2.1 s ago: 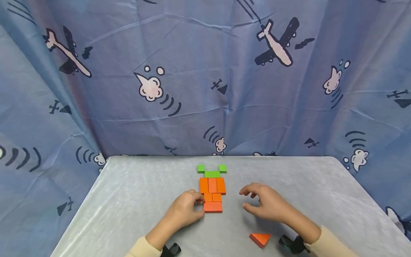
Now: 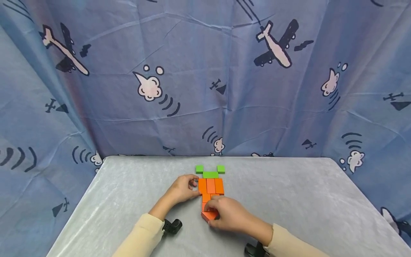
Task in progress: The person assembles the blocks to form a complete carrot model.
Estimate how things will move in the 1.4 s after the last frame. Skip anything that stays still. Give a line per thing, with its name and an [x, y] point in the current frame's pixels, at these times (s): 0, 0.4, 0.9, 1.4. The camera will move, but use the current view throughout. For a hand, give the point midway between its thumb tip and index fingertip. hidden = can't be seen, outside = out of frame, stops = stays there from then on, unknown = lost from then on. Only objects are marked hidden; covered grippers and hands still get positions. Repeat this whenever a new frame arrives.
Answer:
left hand: [207, 186] [207, 186] [179, 160] [177, 175]
right hand: [215, 218] [214, 215] [263, 153] [284, 151]

